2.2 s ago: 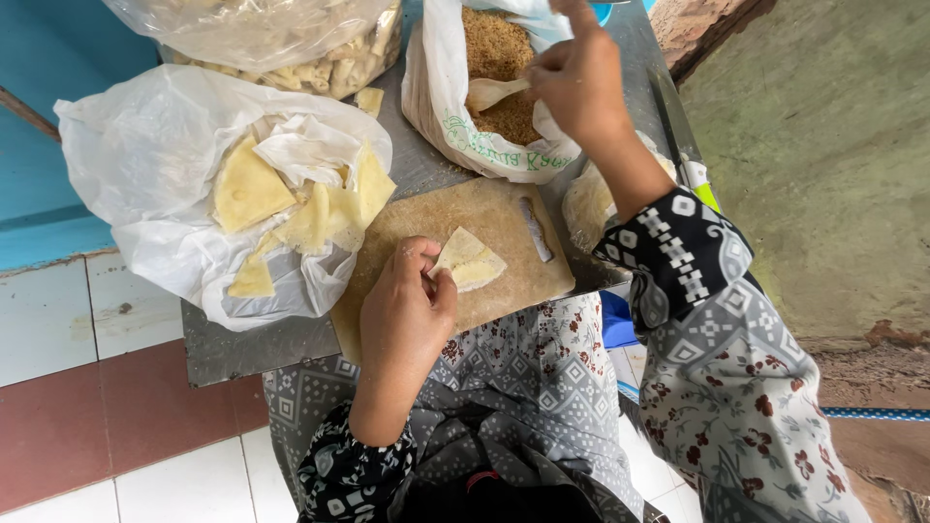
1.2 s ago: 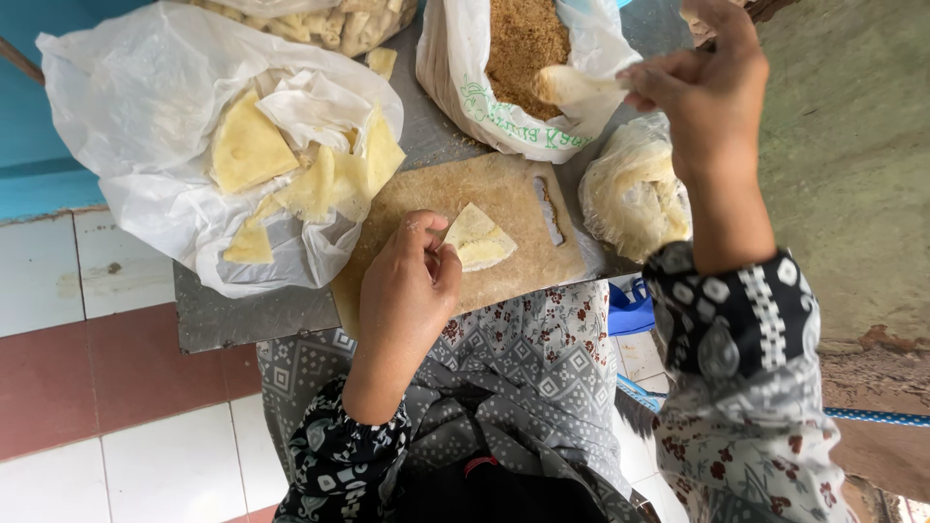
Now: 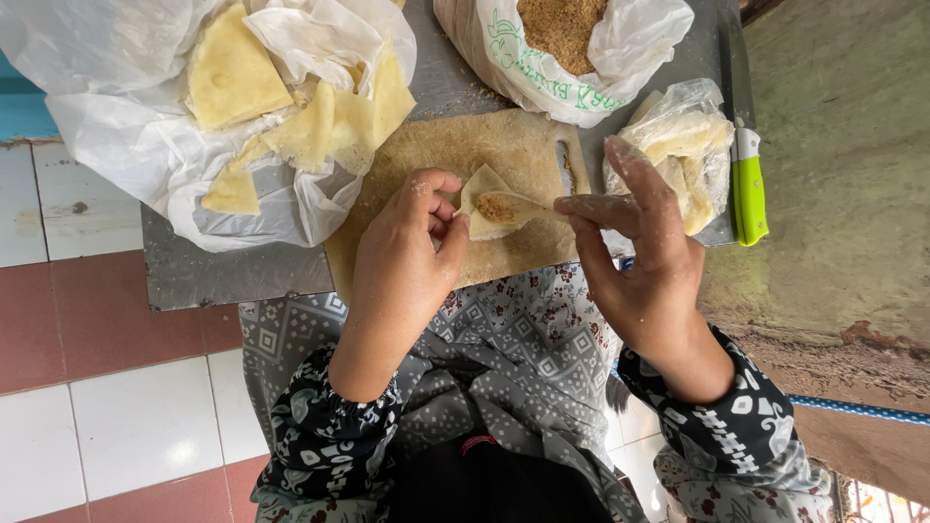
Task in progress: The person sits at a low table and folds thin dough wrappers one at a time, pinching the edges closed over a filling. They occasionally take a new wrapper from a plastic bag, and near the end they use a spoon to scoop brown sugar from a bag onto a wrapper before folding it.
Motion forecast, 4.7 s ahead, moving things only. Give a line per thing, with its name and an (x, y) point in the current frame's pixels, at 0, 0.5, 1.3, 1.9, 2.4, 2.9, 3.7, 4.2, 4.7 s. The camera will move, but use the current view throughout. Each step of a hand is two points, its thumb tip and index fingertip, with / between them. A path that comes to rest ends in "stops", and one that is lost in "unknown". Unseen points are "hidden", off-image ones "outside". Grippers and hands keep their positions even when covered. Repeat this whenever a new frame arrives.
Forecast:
small pale spoon: (516, 208) (515, 207) (593, 50) (558, 2) stops
thin dough wrapper with filling: (490, 203) (488, 200) (493, 199) (487, 188) (489, 193) (485, 194) (477, 189) (484, 194) (494, 183)
left hand: (465, 218)/(450, 186) (463, 215)/(448, 183) (464, 208)/(459, 179) (473, 210)/(466, 198) (474, 210)/(466, 203) (472, 211)/(464, 205) (472, 210)/(456, 189) (483, 212)/(476, 177) (489, 212)/(493, 197)
right hand: (581, 220)/(630, 152) (577, 222)/(619, 160) (664, 76)/(725, 24) (517, 208)/(545, 113) (528, 206)/(559, 100) (527, 203)/(552, 95) (499, 195)/(540, 76) (503, 202)/(548, 94) (529, 209)/(570, 118)

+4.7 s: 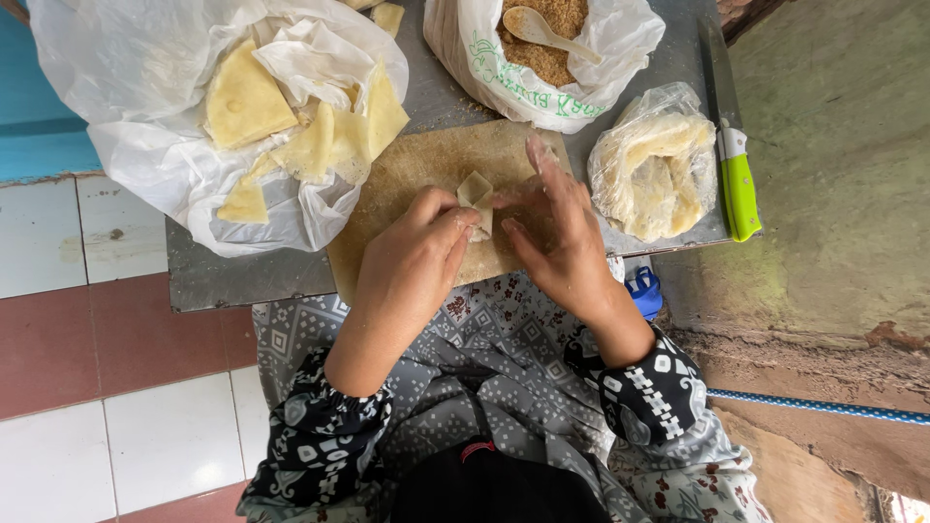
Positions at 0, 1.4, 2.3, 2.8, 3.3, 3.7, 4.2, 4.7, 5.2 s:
thin dough wrapper with filling: (475, 203) (483, 183) (476, 182) (475, 188) (482, 186) (478, 185) (484, 182) (483, 185) (483, 174)
left hand: (471, 231)/(475, 217) (482, 204)/(465, 196) (447, 220)/(457, 204) (468, 193)/(461, 187) (476, 206)/(472, 194) (478, 208)/(474, 196) (473, 189)/(469, 170) (462, 208)/(466, 183) (467, 206)/(456, 146)
right hand: (512, 228)/(542, 143) (499, 213)/(544, 113) (491, 208)/(510, 131) (491, 197)/(516, 102) (494, 218)/(518, 123) (494, 205)/(521, 109) (495, 209)/(513, 124) (500, 204)/(525, 114) (501, 206)/(499, 127)

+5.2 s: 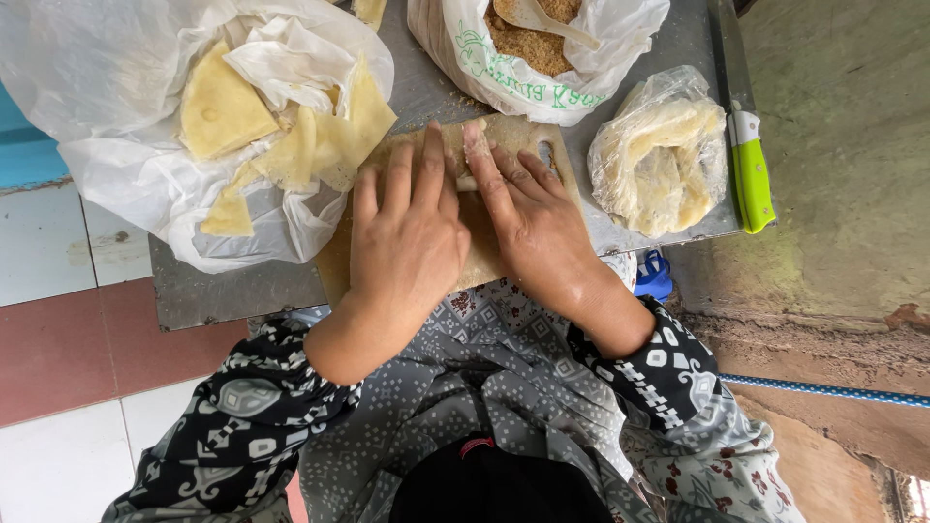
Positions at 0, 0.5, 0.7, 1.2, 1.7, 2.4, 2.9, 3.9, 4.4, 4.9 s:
thin dough wrapper with filling: (465, 182) (457, 171) (461, 176) (396, 167) hidden hidden hidden hidden hidden hidden
triangular dough wrapper: hidden hidden hidden hidden hidden hidden (174, 110) (183, 104) (233, 183) (456, 259)
left hand: (450, 216)/(435, 152) (331, 167)/(287, 81) (207, 170)/(129, 83) outside (26, 177)/outside (140, 171)/(99, 133) (168, 175)/(113, 131) (194, 175)/(131, 127) (212, 236)/(236, 181) (449, 306)/(451, 255)
right hand: (486, 215)/(477, 133) (476, 182)/(475, 95) (476, 188)/(470, 102) (370, 138)/(329, 47) outside (212, 146)/(55, 49) (199, 133)/(87, 16) (203, 61)/(177, 5) (295, 230)/(242, 150) (484, 303)/(527, 219)

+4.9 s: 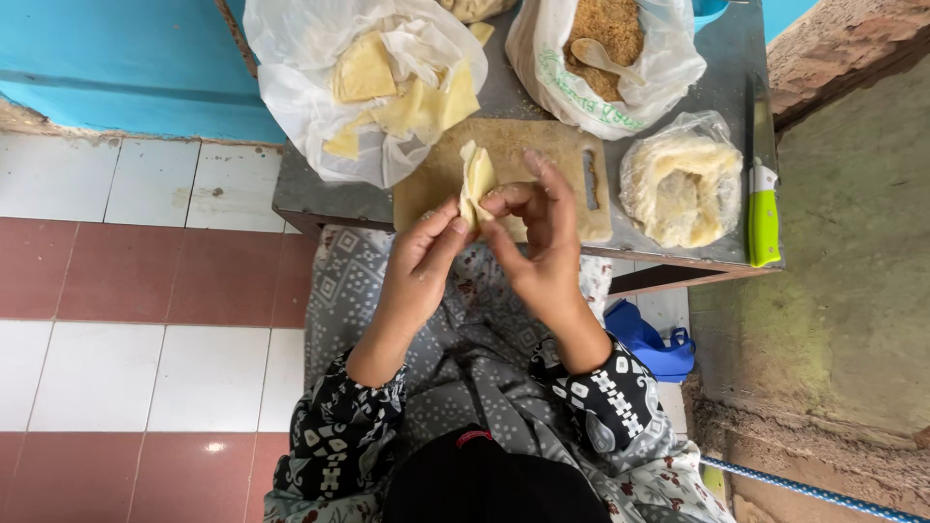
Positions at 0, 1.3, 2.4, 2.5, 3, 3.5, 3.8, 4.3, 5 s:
green-handled knife: (761, 171) (762, 155) (529, 267) (531, 270) (536, 259) (544, 267) (533, 252) (548, 271) (564, 254)
triangular dough wrapper: (475, 186) (489, 192) (496, 204) (497, 206) (492, 218) (491, 226) (489, 225) (490, 217) (487, 168)
left hand: (461, 224)/(473, 194) (481, 193)/(497, 190) (487, 192)/(484, 188) (487, 193)/(486, 189) (487, 199)/(483, 195) (490, 200)/(485, 199) (488, 201)/(485, 201) (483, 198)/(480, 194) (479, 180)/(477, 162)
right hand: (488, 226)/(532, 155) (781, 170)/(815, 135) (543, 308)/(548, 262) (542, 312)/(547, 263) (546, 307)/(544, 259) (554, 315)/(545, 266) (541, 296)/(534, 247) (562, 309)/(549, 260) (584, 293)/(584, 239)

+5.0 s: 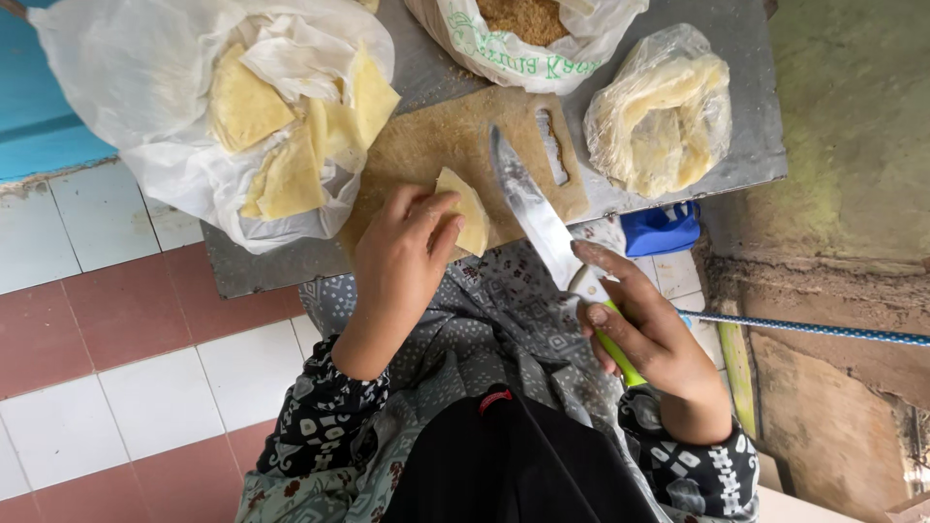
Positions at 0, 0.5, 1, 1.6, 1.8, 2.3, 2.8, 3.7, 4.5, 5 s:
green-handled knife: (564, 261) (555, 265) (535, 281) (531, 277) (538, 274) (788, 116) (781, 93) stops
triangular dough wrapper: (462, 212) (477, 216) (470, 228) (475, 219) (468, 218) (468, 218) (457, 204) (472, 251) (414, 240) (506, 227)
left hand: (456, 219)/(448, 200) (457, 211)/(452, 207) (456, 213)/(451, 207) (460, 210)/(452, 207) (439, 220)/(435, 211) (277, 161)/(253, 137) (405, 273)/(386, 261) (445, 263)/(443, 243) (399, 250)/(401, 233) (475, 230)/(470, 214)
right hand: (595, 314)/(582, 252) (585, 311)/(567, 255) (558, 328)/(551, 267) (558, 328)/(546, 265) (563, 328)/(554, 262) (787, 156)/(830, 82) (497, 287)/(470, 258) (501, 257)/(514, 179) (460, 257)/(465, 158) (696, 192)/(692, 146)

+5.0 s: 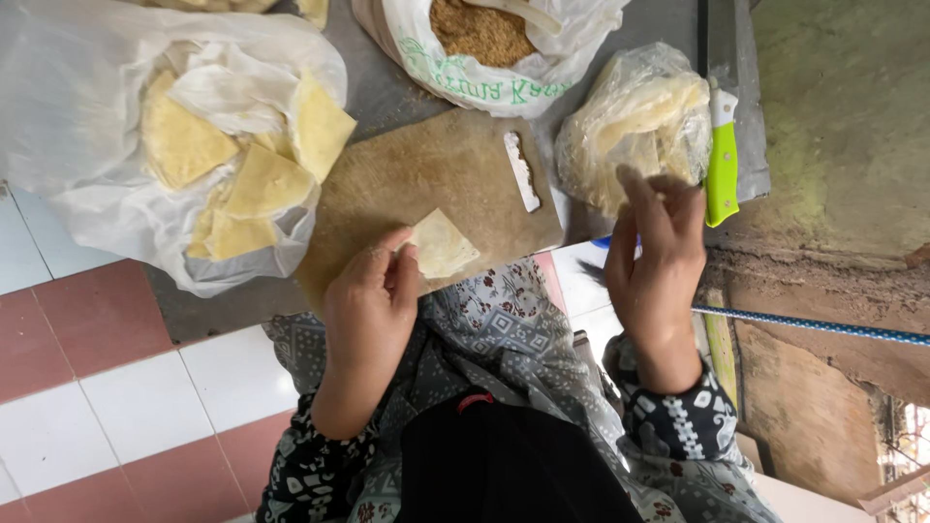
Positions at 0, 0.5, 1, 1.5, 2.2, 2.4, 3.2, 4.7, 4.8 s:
triangular dough wrapper: (440, 245) (434, 247) (427, 257) (417, 260) (333, 279) stops
pale dough wrapper piece: hidden hidden hidden hidden hidden hidden (294, 115) (291, 207) (324, 198)
left hand: (411, 247)/(405, 231) (406, 251)/(390, 222) (409, 268)/(400, 248) (409, 252)/(395, 242) (396, 242)/(358, 212) (203, 213)/(192, 205) (182, 212)/(161, 197) (236, 216)/(253, 162) (280, 223)/(305, 186)
right hand: (632, 206)/(624, 162) (609, 223)/(603, 189) (567, 270)/(524, 240) (497, 237)/(442, 198) (496, 175)/(477, 113) (462, 200)/(436, 139) (332, 112)/(301, 3) (309, 209)/(262, 93) (326, 184)/(304, 68)

